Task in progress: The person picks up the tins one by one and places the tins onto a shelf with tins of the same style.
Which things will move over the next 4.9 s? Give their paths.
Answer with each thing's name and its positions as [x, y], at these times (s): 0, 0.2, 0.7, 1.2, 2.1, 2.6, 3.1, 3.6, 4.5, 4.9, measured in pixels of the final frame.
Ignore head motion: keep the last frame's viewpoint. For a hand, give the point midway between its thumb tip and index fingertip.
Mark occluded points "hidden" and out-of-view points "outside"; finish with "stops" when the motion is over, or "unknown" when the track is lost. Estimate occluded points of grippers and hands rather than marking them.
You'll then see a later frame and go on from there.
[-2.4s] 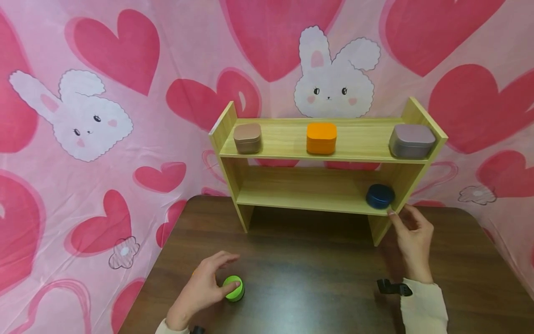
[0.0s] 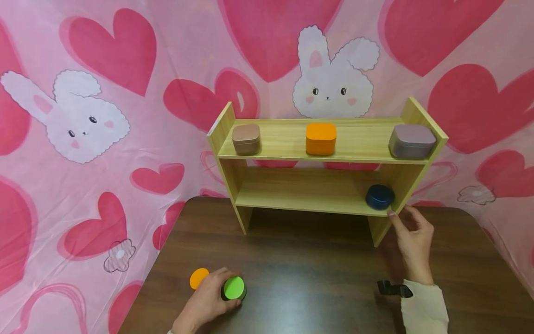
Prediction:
round green tin: [234, 289] [235, 287] [237, 285] [239, 279] [248, 264] [255, 254] [267, 235] [277, 220] [292, 196] [298, 191]
left hand: [239, 293] [240, 292] [242, 290] [244, 283] [253, 265] [261, 254] [273, 234] [283, 219] [299, 196] [304, 193]

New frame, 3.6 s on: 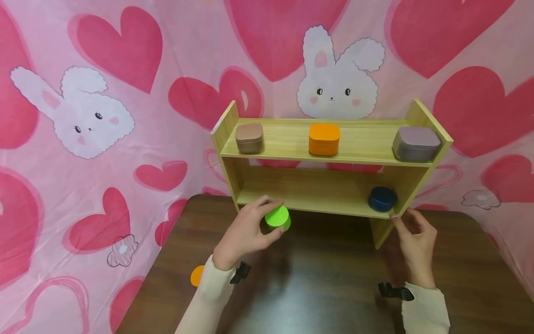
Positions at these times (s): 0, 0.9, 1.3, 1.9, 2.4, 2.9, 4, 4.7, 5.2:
round green tin: [278, 219] [294, 195] [300, 191] [306, 189] [310, 190] [312, 195] stops
left hand: [285, 219] [301, 196] [306, 193] [314, 189] [317, 193] [318, 197] [316, 193] [299, 190] [287, 194]

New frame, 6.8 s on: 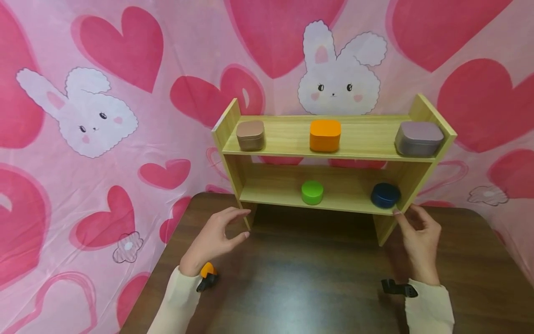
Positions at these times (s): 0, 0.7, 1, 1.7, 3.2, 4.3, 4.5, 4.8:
round orange tin: [208, 272] [208, 272] [208, 272] [208, 272] [206, 272] [211, 266] [214, 264] [215, 259]
left hand: [249, 227] [232, 240] [227, 247] [216, 258] [209, 275] [215, 268] [217, 266] [218, 262]

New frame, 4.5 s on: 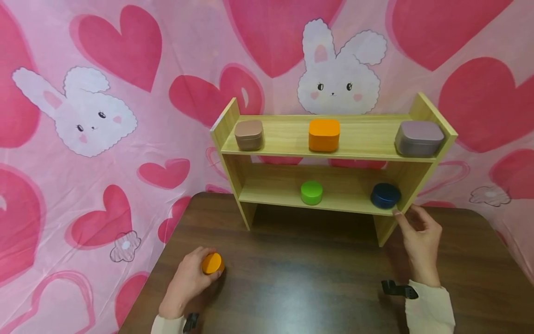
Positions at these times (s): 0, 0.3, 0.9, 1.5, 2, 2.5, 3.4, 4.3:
round orange tin: [213, 264] [214, 259] [220, 243] [228, 227] [236, 210] [245, 198] [260, 184] [265, 186]
left hand: [217, 266] [218, 261] [225, 245] [233, 227] [241, 210] [251, 200] [266, 185] [270, 187]

